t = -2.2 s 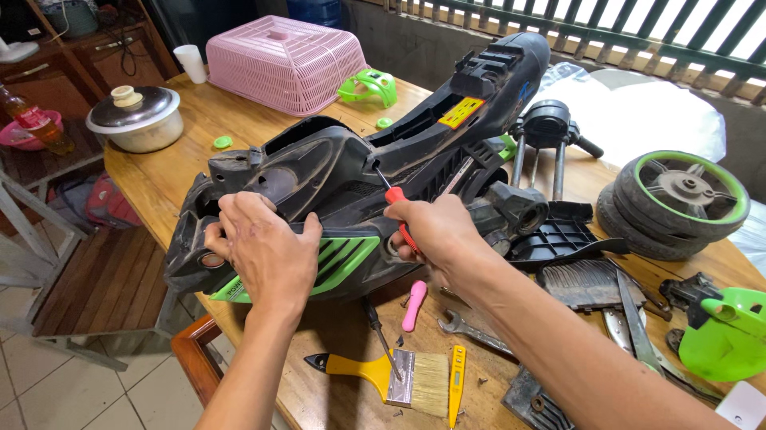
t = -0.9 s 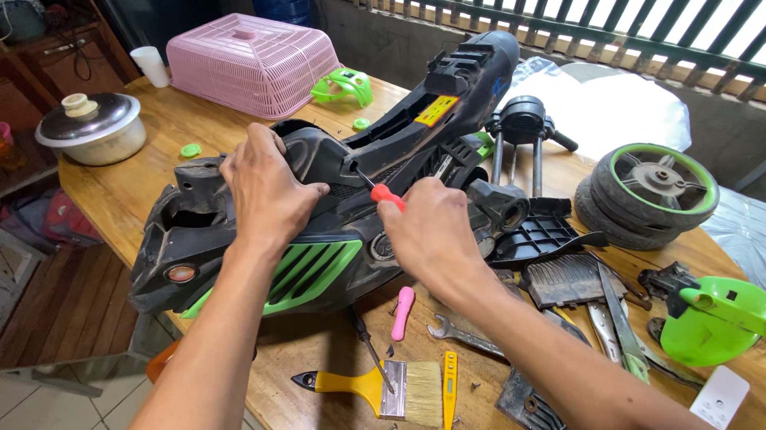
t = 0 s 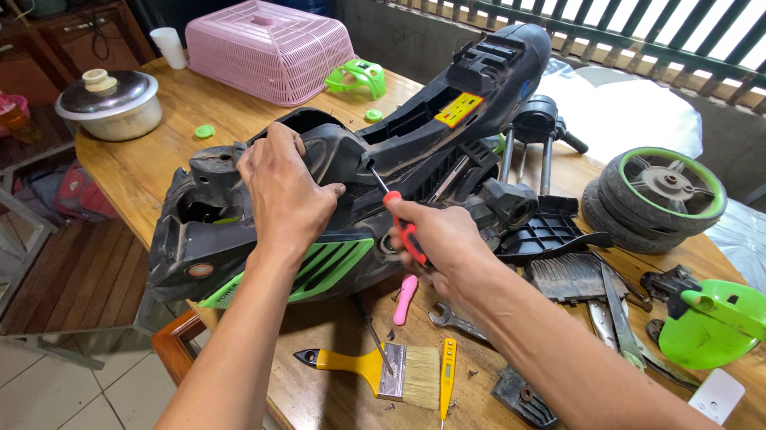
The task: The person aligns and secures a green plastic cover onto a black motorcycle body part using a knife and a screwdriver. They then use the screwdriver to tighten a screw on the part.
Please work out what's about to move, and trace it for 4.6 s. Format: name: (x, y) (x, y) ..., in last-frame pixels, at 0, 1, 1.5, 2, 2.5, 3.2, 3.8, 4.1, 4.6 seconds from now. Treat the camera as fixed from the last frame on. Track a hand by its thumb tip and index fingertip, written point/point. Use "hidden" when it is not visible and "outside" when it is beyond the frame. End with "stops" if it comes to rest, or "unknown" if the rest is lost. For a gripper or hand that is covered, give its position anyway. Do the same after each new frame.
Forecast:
left hand: (344, 189)/(300, 148) (346, 197)/(302, 160) (346, 198)/(301, 162) (345, 199)/(300, 163) (345, 198)/(299, 162) (344, 194)/(300, 159) (344, 196)/(297, 162) stops
right hand: (397, 202)/(394, 228) (399, 193)/(384, 223) (393, 201)/(391, 221) (395, 205)/(395, 221) (401, 200)/(395, 216) (397, 198)/(396, 215) (404, 188)/(389, 210) (400, 199)/(392, 212) (401, 196)/(389, 209)

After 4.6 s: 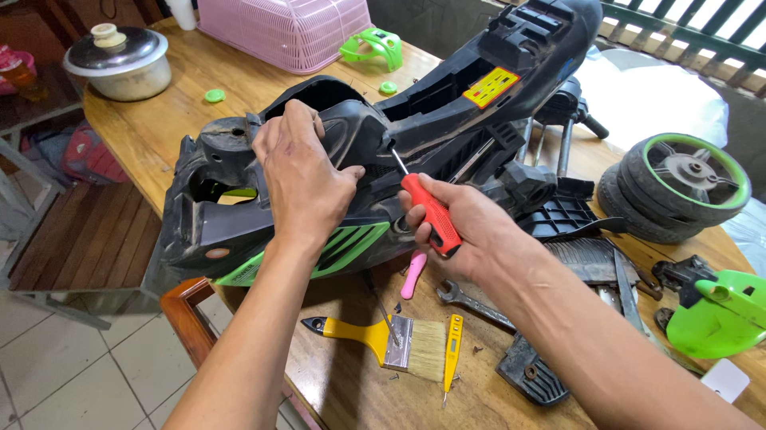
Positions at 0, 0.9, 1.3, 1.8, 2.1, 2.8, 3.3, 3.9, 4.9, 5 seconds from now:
right hand: (422, 174)/(408, 187) (420, 169)/(409, 187) (423, 174)/(411, 188) (419, 177)/(407, 195) (411, 171)/(403, 184) (415, 166)/(405, 188) (406, 172)/(401, 184) (416, 166)/(391, 183) (415, 158)/(389, 173) (414, 161)/(389, 176)

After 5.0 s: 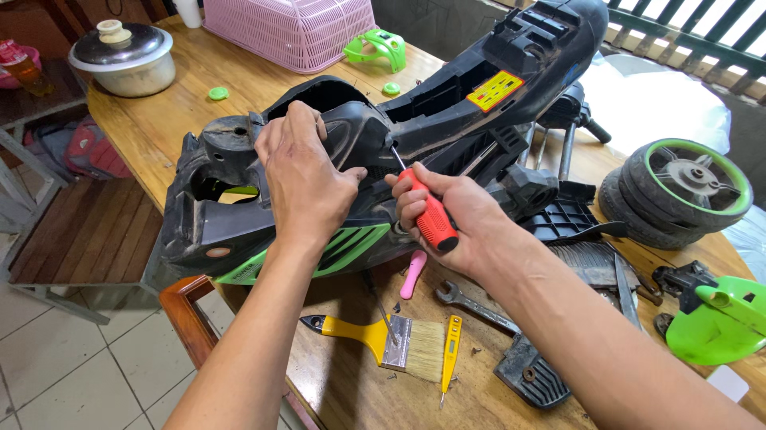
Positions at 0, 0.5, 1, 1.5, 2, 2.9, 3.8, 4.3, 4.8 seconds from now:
black and green toy motorcycle body: (382, 168) (377, 163) (374, 158) (373, 151) (373, 146) (373, 173) (362, 158) stops
red-handled screwdriver: (421, 197) (421, 198) (459, 231) (487, 225) (505, 258) (510, 288) (518, 325) (517, 336) (517, 336)
left hand: (364, 170)/(320, 133) (365, 164)/(317, 124) (360, 143)/(314, 100) (355, 137)/(310, 96) (354, 137)/(307, 87) (346, 174)/(303, 122) (428, 249)/(419, 249) (448, 325)/(452, 324) (450, 332)/(457, 322)
right hand: (418, 163)/(392, 177) (413, 160)/(392, 176) (429, 192)/(410, 205) (451, 186)/(430, 196) (464, 221)/(450, 227) (482, 282)/(483, 269) (490, 316)/(500, 299) (494, 308)/(500, 298) (506, 274)/(504, 269)

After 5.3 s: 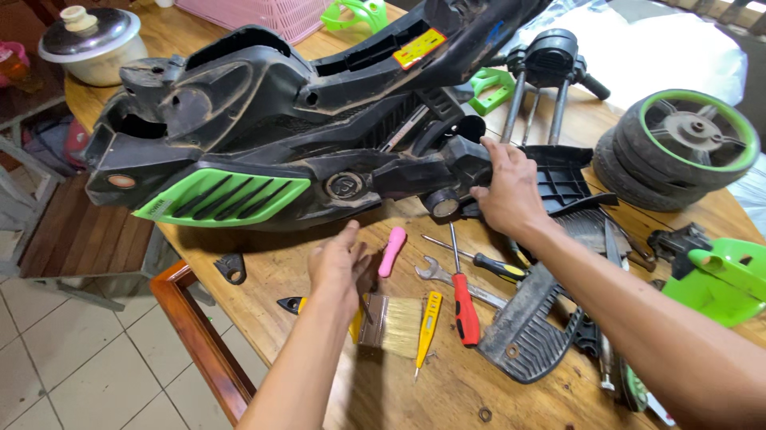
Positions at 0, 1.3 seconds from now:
black and green toy motorcycle body: (309, 128) (291, 115)
left hand: (354, 223)/(351, 232) (309, 187)/(307, 188)
right hand: (471, 193)/(485, 138) (396, 222)/(416, 193)

